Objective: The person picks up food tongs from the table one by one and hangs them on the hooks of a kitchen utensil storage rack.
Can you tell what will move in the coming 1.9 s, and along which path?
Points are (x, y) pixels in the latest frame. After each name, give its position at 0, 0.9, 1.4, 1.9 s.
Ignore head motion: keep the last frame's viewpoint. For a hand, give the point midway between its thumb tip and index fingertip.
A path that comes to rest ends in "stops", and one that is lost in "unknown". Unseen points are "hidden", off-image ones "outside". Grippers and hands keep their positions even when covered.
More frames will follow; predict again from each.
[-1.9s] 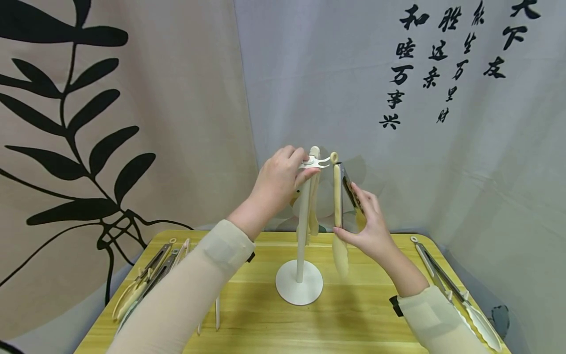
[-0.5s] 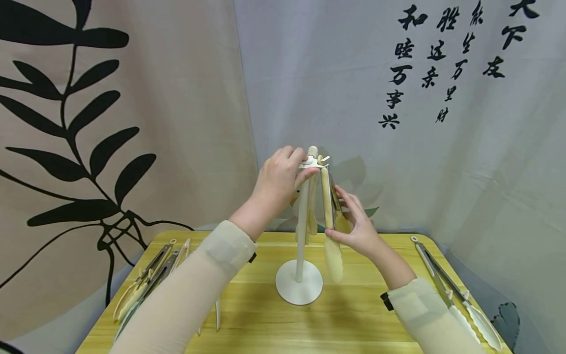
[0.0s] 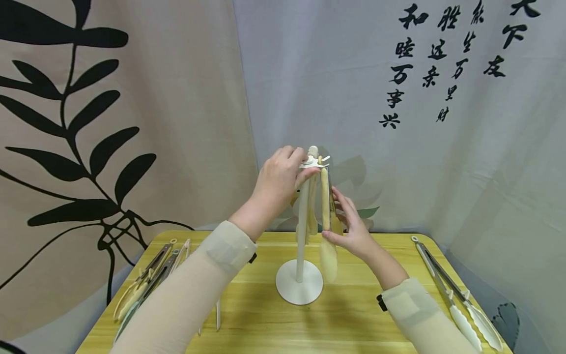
cream-yellow silicone tongs: (326, 215) (316, 214) stops
right hand: (323, 209) (315, 208) (313, 209) (331, 218)

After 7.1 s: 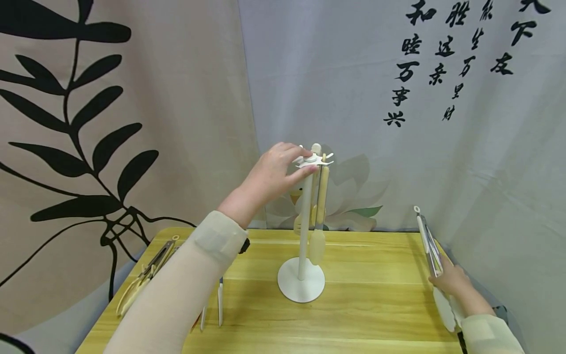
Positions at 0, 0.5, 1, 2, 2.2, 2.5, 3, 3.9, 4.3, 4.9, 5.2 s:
white and steel tongs: (437, 267) (424, 251) (412, 242) (391, 229) (386, 227) (381, 224) (374, 221) (368, 219) (364, 219) (356, 218) (354, 218)
right hand: (429, 264) (418, 250) (407, 243) (388, 236) (383, 236) (379, 235) (372, 234) (367, 235) (364, 236) (356, 237) (353, 237)

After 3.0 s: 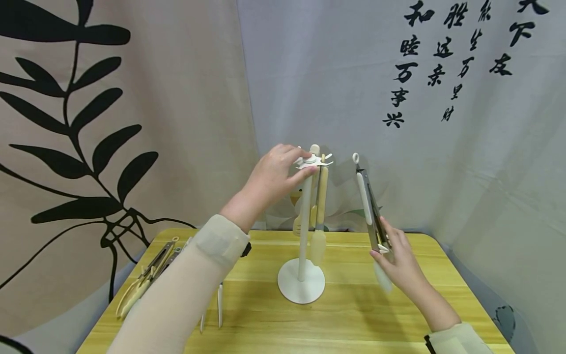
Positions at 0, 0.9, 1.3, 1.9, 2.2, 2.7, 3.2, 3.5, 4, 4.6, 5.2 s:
white and steel tongs: (373, 222) (367, 220) (363, 220) (355, 219) (352, 219) (349, 222) (343, 224) (340, 225) (335, 226) stops
left hand: (310, 165) (310, 164) (311, 164) (311, 164) (311, 164) (312, 164) (311, 164) (311, 164) (310, 163) (274, 162) (232, 232)
right hand: (371, 235) (366, 236) (362, 237) (355, 238) (352, 238) (349, 240) (343, 242) (338, 244) (332, 246) stops

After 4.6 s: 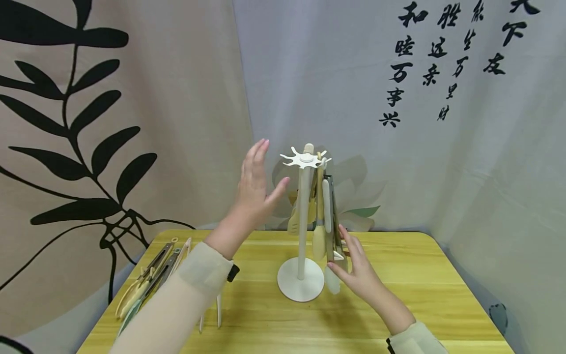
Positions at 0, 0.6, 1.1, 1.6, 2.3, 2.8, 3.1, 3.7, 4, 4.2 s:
white and steel tongs: (332, 225) (329, 224) (327, 222) (314, 215) stops
blue tongs with white tips: (219, 304) (219, 304) (219, 304) (219, 304) (209, 277) stops
left hand: (271, 161) (231, 232) (218, 272) (217, 277) (219, 278) (220, 278) (218, 278) (215, 276) stops
right hand: (329, 246) (327, 244) (326, 241) (335, 186) (290, 154) (290, 156) (290, 157) (292, 162) stops

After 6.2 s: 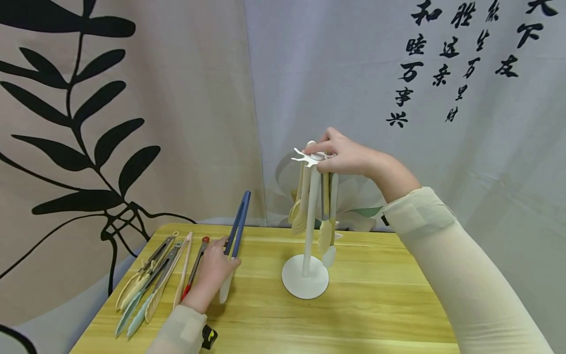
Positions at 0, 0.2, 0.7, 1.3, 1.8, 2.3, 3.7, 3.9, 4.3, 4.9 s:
blue tongs with white tips: (233, 246) (236, 241) (241, 231) (248, 218) (252, 213) (253, 212) (266, 204) (268, 202) (270, 199) (275, 197)
left hand: (228, 246) (230, 243) (236, 235) (244, 224) (248, 221) (249, 221) (260, 214) (261, 213) (263, 211) (267, 207)

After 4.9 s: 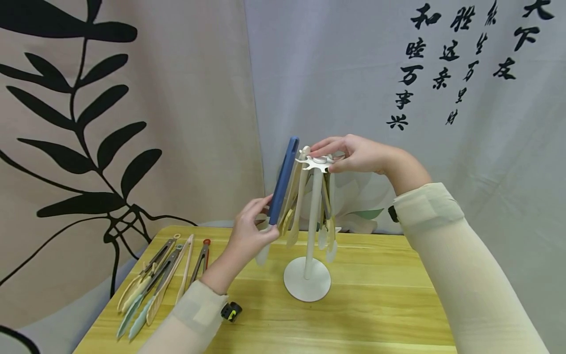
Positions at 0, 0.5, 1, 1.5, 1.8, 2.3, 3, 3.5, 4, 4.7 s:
blue tongs with white tips: (278, 200) (282, 199) (284, 202) (290, 203) (294, 203) (297, 203) (295, 200) stops
left hand: (270, 211) (273, 211) (275, 212) (281, 214) (284, 214) (290, 214) (287, 212) (278, 215) (263, 220) (238, 238)

